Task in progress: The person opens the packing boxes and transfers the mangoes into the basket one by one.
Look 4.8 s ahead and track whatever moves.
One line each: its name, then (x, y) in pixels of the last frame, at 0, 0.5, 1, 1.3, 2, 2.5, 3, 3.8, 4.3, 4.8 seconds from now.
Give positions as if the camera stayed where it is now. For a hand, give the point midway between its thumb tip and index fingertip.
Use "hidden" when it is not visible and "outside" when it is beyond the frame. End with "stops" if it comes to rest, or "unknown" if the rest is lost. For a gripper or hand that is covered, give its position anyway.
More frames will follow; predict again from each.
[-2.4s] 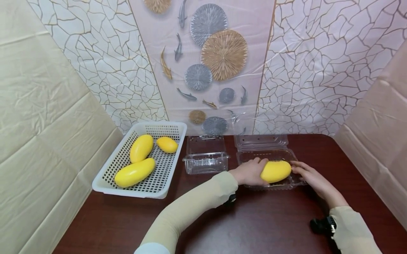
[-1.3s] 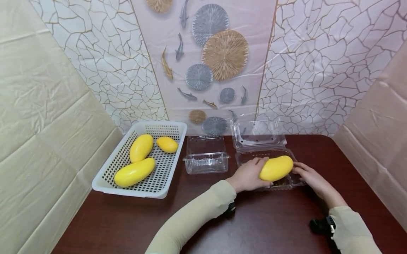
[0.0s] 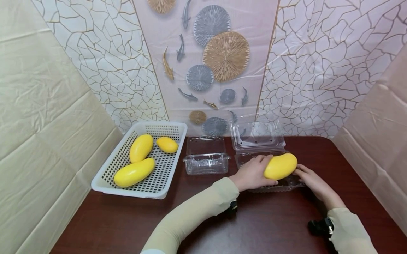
large yellow mango: (280, 167) (279, 164) (273, 162) (269, 163) (262, 162) (260, 161) (260, 162) (232, 157) (209, 148) (193, 145)
left hand: (278, 167) (277, 165) (271, 164) (268, 163) (261, 163) (259, 163) (259, 164) (232, 159) (210, 151) (194, 148)

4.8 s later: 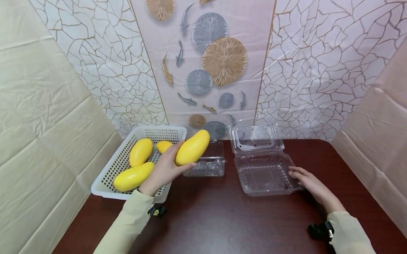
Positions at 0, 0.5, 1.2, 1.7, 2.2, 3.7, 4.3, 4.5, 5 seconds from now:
large yellow mango: (193, 148) (181, 149) (171, 150) (167, 152) (165, 165) (165, 169) stops
left hand: (194, 151) (183, 152) (174, 151) (170, 154) (166, 165) (167, 170) (169, 167) stops

